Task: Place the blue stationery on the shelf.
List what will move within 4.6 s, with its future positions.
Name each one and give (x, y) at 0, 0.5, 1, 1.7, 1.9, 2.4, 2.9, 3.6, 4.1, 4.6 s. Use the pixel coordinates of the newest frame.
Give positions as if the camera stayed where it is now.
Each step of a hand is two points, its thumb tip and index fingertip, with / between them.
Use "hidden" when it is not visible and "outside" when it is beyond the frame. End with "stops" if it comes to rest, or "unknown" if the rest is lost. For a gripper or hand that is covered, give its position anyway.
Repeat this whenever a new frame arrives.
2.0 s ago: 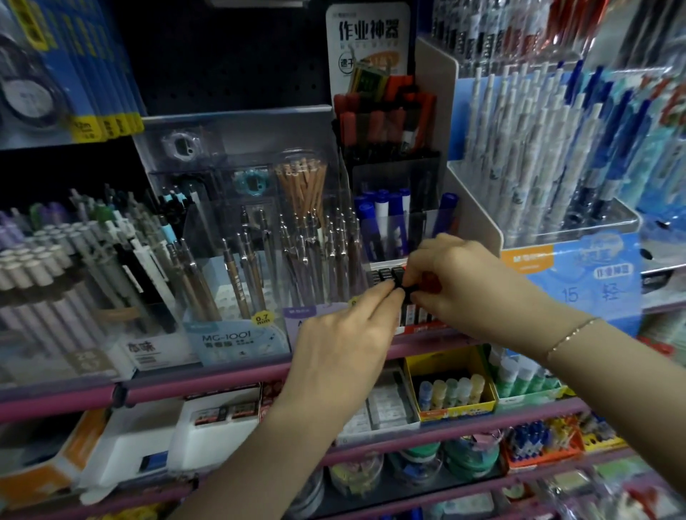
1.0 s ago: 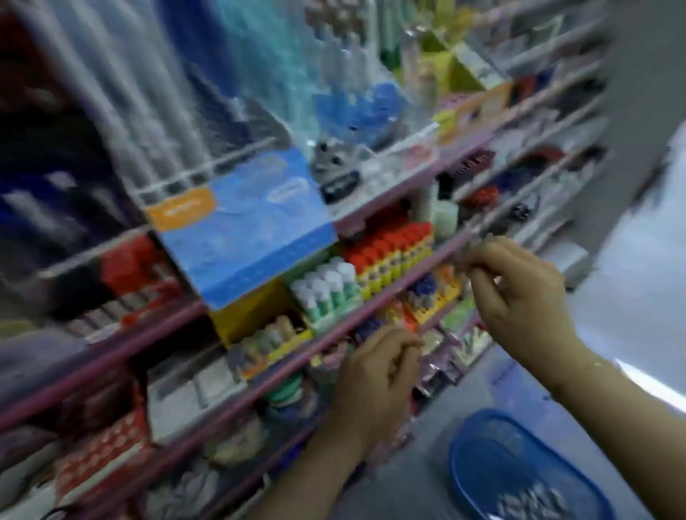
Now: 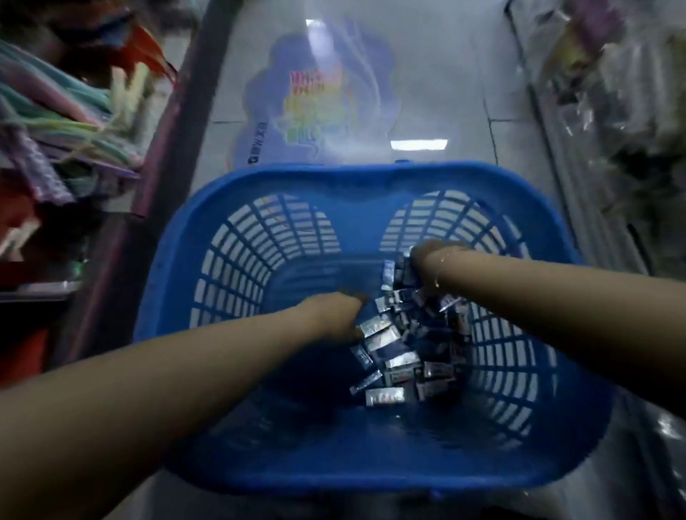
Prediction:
pile of blue and white erasers: (409, 338) (409, 338) (412, 338) (391, 354) (377, 336) (356, 342) (349, 344) (344, 348) (351, 344) (336, 354)
left hand: (362, 330)/(358, 303) (336, 339)/(335, 322) (433, 368)/(457, 329) (375, 295)/(364, 291) (399, 375)/(424, 338) (353, 357)/(352, 330) (364, 404)/(401, 360) (375, 355)/(382, 334) (405, 334)/(421, 327) (336, 298)/(339, 299)
right hand: (429, 295)/(419, 269) (450, 285)/(446, 278) (410, 264)/(413, 256) (419, 267)/(403, 265) (428, 306)/(429, 297) (378, 311)/(384, 310) (457, 348)/(424, 302) (403, 351)/(405, 332) (446, 313)/(446, 316) (401, 306)/(378, 287)

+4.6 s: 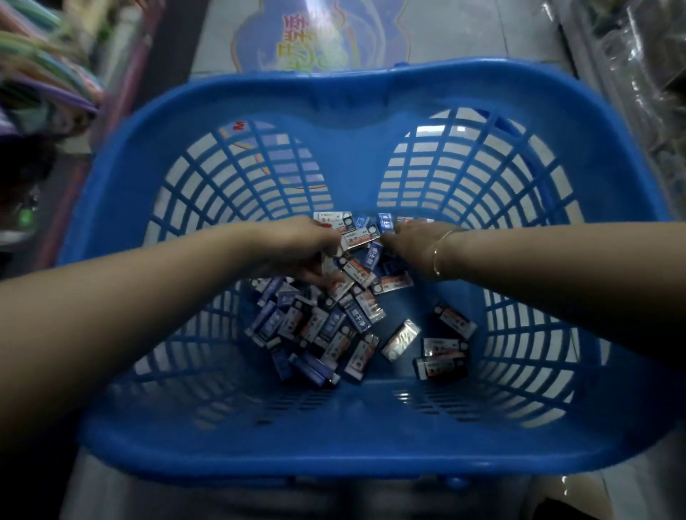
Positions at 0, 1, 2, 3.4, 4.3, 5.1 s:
bunch of blue erasers: hidden (376, 230) (376, 229) (376, 216) hidden hidden
pile of blue and white erasers: (334, 300) (339, 304) (336, 306) (348, 310) hidden hidden
left hand: (336, 252)/(339, 253) (327, 278)/(322, 270) (300, 238)/(287, 216) (302, 272)/(306, 266) unknown
right hand: (411, 267)/(385, 246) (380, 241)/(390, 233) (380, 229)/(372, 208) (368, 230)/(376, 226) unknown

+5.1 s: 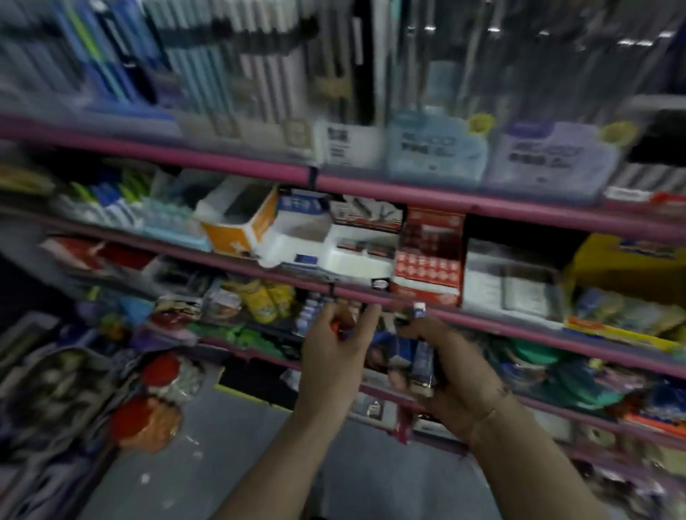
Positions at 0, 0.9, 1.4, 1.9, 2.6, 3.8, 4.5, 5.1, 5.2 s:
red-capped pencil lead case: (336, 327) (256, 273) (359, 250) outside outside outside outside outside outside
bunch of blue erasers: (407, 352) (295, 239) (302, 248) stops
left hand: (375, 303)/(358, 331) (261, 236)/(277, 239) (378, 221)/(387, 246) outside outside outside outside outside outside
right hand: (392, 332)/(387, 333) (287, 243)/(290, 217) (357, 265)/(369, 256) outside outside (679, 262)/outside (676, 273)/outside (671, 278)/outside (665, 282)/outside

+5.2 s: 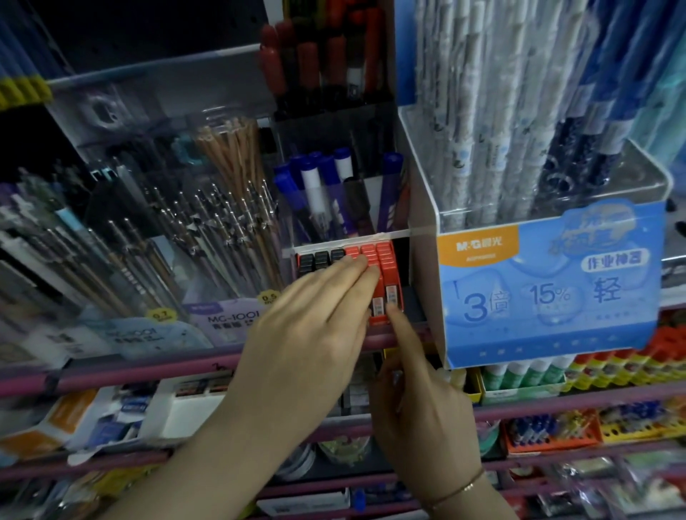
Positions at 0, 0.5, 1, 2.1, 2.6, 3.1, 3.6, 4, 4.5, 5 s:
bunch of blue erasers: (120, 416) (120, 416) (120, 416) (113, 422) (123, 425) (121, 423) (132, 418) (133, 419) (141, 414) (121, 406)
left hand: (361, 307)/(365, 268) (354, 323)/(358, 262) (35, 472)/(54, 463) (55, 443)/(81, 427) (100, 435)/(104, 422) (95, 436)/(108, 430) (120, 432)/(126, 415) (118, 429)/(116, 426) (129, 430)/(130, 422) (107, 432)/(130, 427)
right hand: (370, 392)/(382, 303) (377, 386)/(381, 300) (150, 461)/(137, 461) (120, 412)/(123, 410) (129, 413)/(141, 401) (122, 426)/(140, 412) (131, 420)/(144, 401) (133, 417)/(145, 404) (142, 422)/(149, 421) (117, 399)/(113, 411)

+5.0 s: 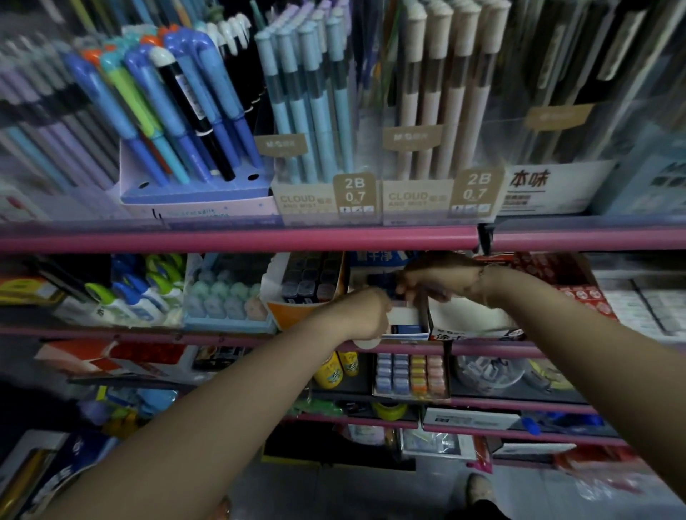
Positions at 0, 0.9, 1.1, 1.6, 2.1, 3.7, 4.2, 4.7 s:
bunch of blue erasers: (397, 292) (392, 299) (395, 310) (394, 315) stops
left hand: (379, 315)/(389, 315) (372, 284)/(377, 283) (386, 300)/(387, 285) (385, 296)/(386, 280) (407, 286)/(388, 270) (370, 282)/(369, 283) unknown
right hand: (403, 282)/(401, 293) (399, 311)/(399, 290) (411, 308)/(394, 296) (413, 311)/(403, 306) (392, 280)/(389, 275) (394, 282)/(391, 264) unknown

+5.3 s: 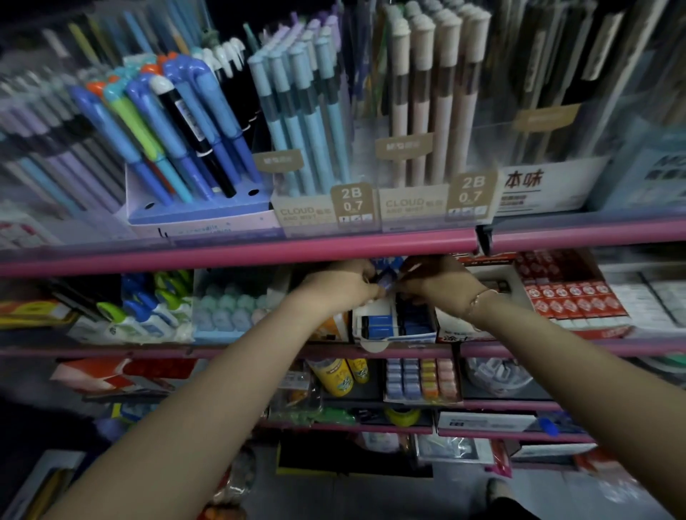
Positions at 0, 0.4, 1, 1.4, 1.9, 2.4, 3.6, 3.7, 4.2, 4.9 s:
left hand: (387, 287)/(376, 280) (389, 290)/(385, 277) (355, 364)/(361, 340) (352, 366)/(356, 347) (378, 326)/(388, 315) (457, 286)/(458, 285) outside outside outside outside
right hand: (397, 282)/(397, 279) (398, 280)/(397, 280) (390, 301)/(384, 294) (391, 306)/(374, 302) (412, 311)/(400, 300) (537, 287)/(511, 276) outside outside outside outside

